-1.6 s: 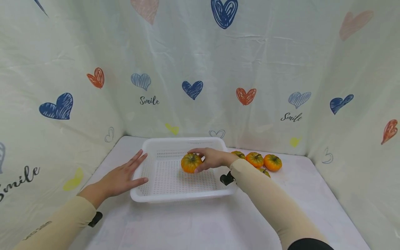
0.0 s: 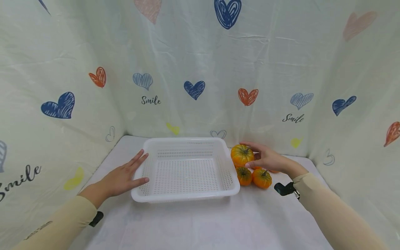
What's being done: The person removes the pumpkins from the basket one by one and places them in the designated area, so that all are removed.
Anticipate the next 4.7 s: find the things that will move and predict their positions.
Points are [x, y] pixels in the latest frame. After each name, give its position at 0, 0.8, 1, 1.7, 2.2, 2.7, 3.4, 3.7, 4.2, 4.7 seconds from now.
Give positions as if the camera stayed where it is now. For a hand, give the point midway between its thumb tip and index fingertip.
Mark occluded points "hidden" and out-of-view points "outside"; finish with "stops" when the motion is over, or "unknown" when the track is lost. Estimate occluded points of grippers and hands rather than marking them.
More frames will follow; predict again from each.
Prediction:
small orange pumpkin: [242, 155] [270, 167] [273, 167] [279, 171] [282, 174] [281, 178] stops
right hand: [241, 156] [270, 167] [273, 167] [280, 172] [282, 175] [282, 179] stops

